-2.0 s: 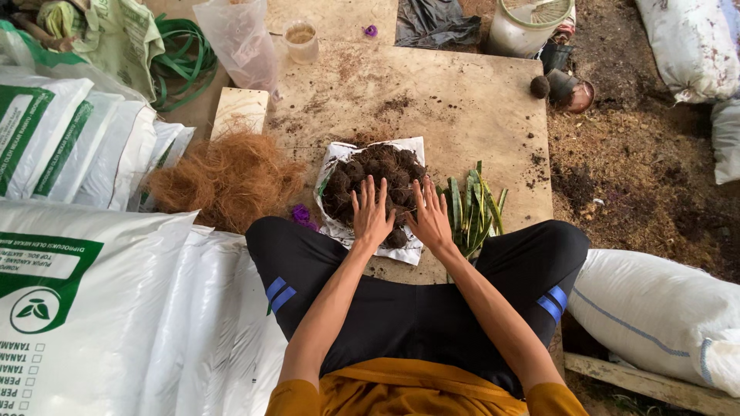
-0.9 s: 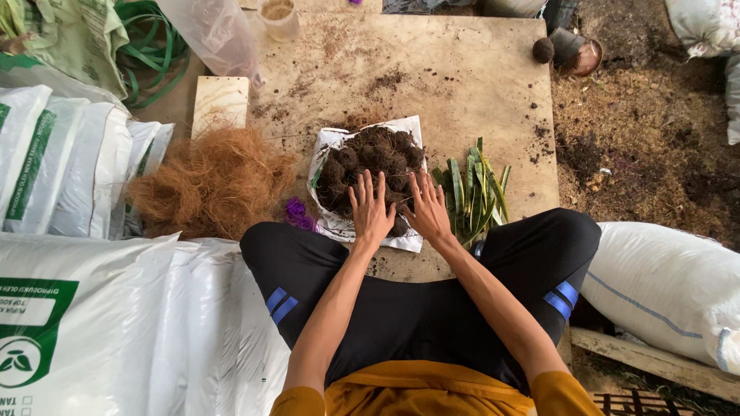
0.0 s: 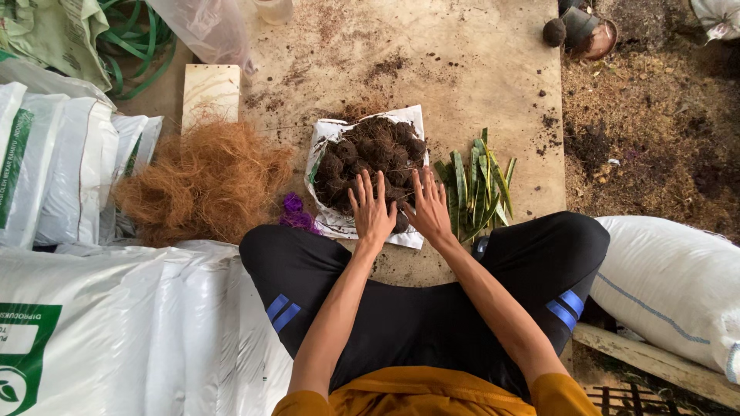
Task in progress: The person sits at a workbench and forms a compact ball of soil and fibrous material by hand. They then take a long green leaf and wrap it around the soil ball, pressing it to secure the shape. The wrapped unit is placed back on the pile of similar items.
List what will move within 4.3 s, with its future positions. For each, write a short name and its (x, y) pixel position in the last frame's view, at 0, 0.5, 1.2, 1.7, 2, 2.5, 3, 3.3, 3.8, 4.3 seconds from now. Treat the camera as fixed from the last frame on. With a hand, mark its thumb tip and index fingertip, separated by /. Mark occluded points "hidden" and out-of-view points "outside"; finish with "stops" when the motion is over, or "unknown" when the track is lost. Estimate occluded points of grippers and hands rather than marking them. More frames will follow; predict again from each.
dark ball of soil and fibre: hidden hidden hidden hidden hidden hidden (388, 178) (388, 173) (388, 162) (384, 158)
left hand: (395, 202)/(378, 171) (396, 205)/(377, 173) (399, 198)/(379, 169) (398, 195)/(379, 176) (399, 194)/(373, 174) (398, 188)/(365, 169) (381, 169)/(365, 174) (373, 160)/(385, 167) (380, 149)/(378, 151) (371, 146)/(383, 149)
right hand: (402, 202)/(418, 170) (403, 203)/(421, 169) (399, 200)/(420, 166) (390, 195)/(402, 159) (379, 194)/(381, 172) (376, 196)/(379, 178) (382, 184)/(397, 174) (383, 190)/(390, 154) (389, 171)/(387, 149) (412, 135)/(407, 134)

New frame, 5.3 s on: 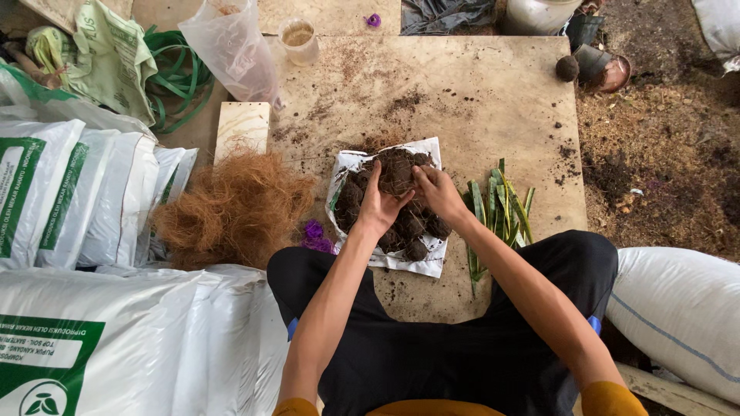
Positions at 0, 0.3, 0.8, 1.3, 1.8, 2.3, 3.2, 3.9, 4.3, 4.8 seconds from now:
dark ball of soil and fibre: (397, 177) (398, 184) (397, 185) (395, 182) (387, 178) (363, 168) (402, 177) (398, 176) (401, 180) (404, 181)
left hand: (376, 165)/(394, 165) (395, 176)/(401, 170) (391, 173)/(395, 171) (386, 167)/(391, 167) (381, 163)/(383, 164) (353, 153)/(356, 152) (396, 166)/(398, 165) (385, 162)/(390, 164) (390, 163)/(403, 161) (398, 171)/(396, 167)
right hand: (417, 170)/(412, 187) (415, 173)/(414, 185) (415, 170)/(408, 179) (416, 168)/(411, 180) (410, 177)/(406, 195) (416, 188)/(412, 203) (413, 158)/(402, 172) (408, 164)/(411, 160) (405, 164)/(410, 172) (406, 160)/(400, 175)

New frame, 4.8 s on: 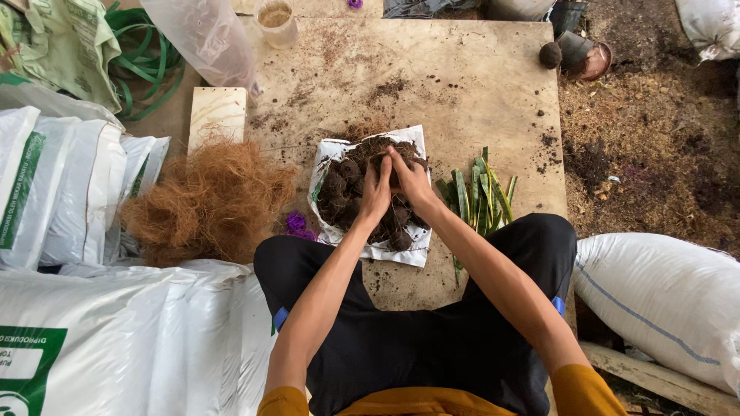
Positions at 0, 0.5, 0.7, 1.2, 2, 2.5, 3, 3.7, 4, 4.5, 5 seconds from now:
left hand: (385, 163)/(383, 159) (384, 163)/(369, 162) (385, 158)/(387, 155) (377, 157)/(378, 159) (383, 159)/(382, 164) (380, 150)/(382, 161) (373, 153)/(388, 176) (374, 151)/(388, 169) (366, 149)/(387, 168) (372, 146)/(386, 166) (379, 149)/(389, 170)
right hand: (393, 152)/(387, 167) (392, 156)/(387, 166) (394, 151)/(389, 166) (384, 163)/(397, 160) (388, 173)/(400, 160) (393, 159)/(398, 162) (389, 152)/(402, 171) (390, 148)/(398, 165) (389, 149)/(406, 157) (397, 144)/(399, 171) (399, 147)/(402, 177)

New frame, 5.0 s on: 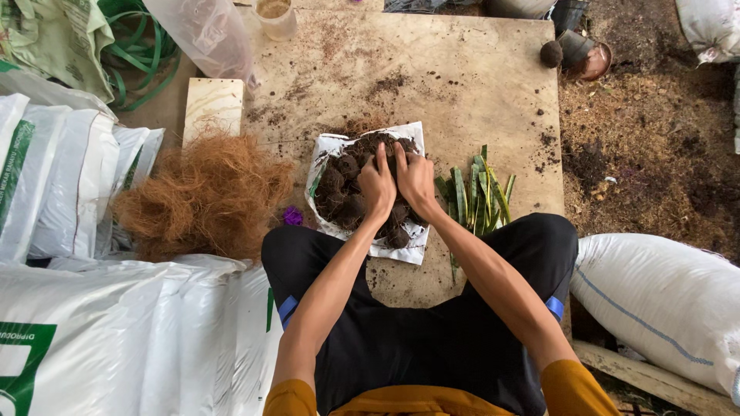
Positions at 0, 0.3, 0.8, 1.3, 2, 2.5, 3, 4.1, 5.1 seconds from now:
left hand: (379, 148)/(389, 169) (370, 144)/(382, 171) (341, 143)/(367, 169) (368, 141)/(373, 175) (387, 146)/(390, 174) (387, 147)/(392, 177) (384, 142)/(392, 173) (371, 140)/(380, 174) (359, 131)/(361, 163)
right hand: (399, 146)/(402, 177) (400, 139)/(400, 171) (395, 145)/(401, 162) (403, 138)/(407, 168) (396, 144)/(400, 170) (397, 143)/(398, 168) (395, 142)/(401, 158) (387, 166)/(392, 179) (389, 163)/(401, 165)

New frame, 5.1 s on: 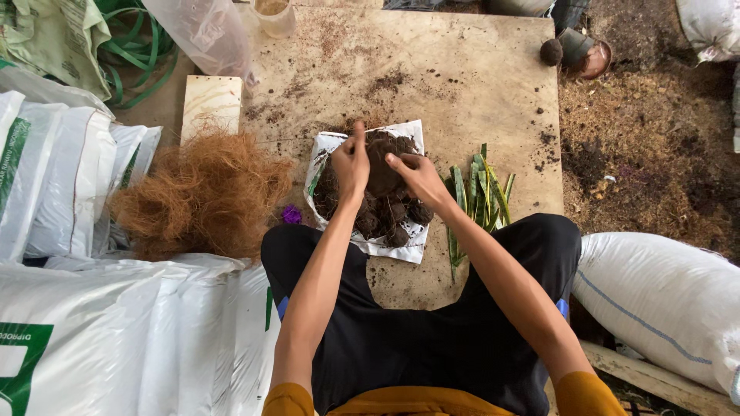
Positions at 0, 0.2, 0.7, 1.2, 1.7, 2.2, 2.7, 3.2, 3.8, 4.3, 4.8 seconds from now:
left hand: (360, 127)/(360, 159) (349, 130)/(358, 158) (381, 136)/(383, 166) (381, 136)/(380, 162) (389, 143)/(377, 168) (370, 133)/(369, 165) (387, 138)/(389, 160) (366, 135)/(379, 164) (374, 134)/(375, 151) (377, 133)/(381, 150) (354, 129)/(362, 149)
right hand: (389, 159)/(401, 162) (391, 158)/(390, 173) (392, 164)/(396, 168) (392, 163)/(399, 165) (401, 153)/(408, 168) (397, 145)/(396, 163) (394, 151)/(393, 160) (383, 161)/(390, 168) (387, 165)/(391, 174) (389, 159)/(393, 171) (390, 169)/(398, 158)

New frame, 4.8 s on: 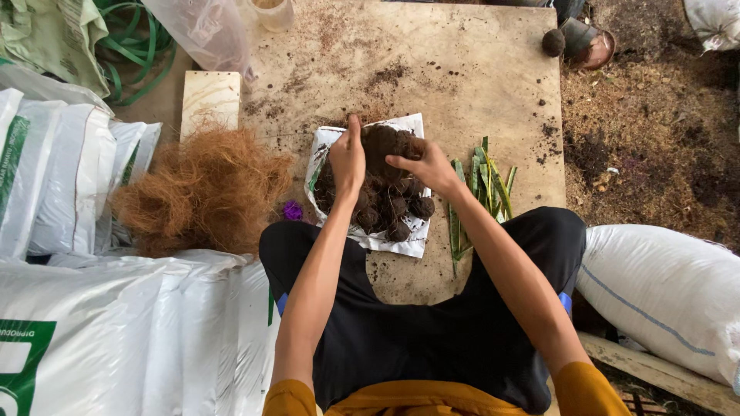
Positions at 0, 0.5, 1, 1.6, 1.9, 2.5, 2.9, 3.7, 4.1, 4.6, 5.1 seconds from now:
dark ball of soil and fibre: (384, 151) (392, 149) (394, 157) (396, 157) (394, 163) (392, 153) (392, 159) (393, 160) (387, 157) (393, 160) (390, 151)
left hand: (354, 124)/(362, 144) (372, 125)/(364, 150) (390, 141)/(386, 155) (390, 137)/(390, 154) (387, 137)/(382, 158) (370, 127)/(372, 158) (383, 131)/(382, 153) (379, 130)/(381, 154) (367, 125)/(367, 136) (387, 136)/(380, 148) (373, 133)/(384, 137)
right hand: (390, 164)/(398, 153) (405, 141)/(409, 140) (397, 151)/(398, 146) (402, 137)/(406, 137) (395, 143)/(401, 141) (398, 138)/(399, 153) (399, 136)/(399, 153) (384, 164)/(393, 174) (388, 150)/(396, 152) (414, 127)/(404, 154) (411, 140)/(405, 140)

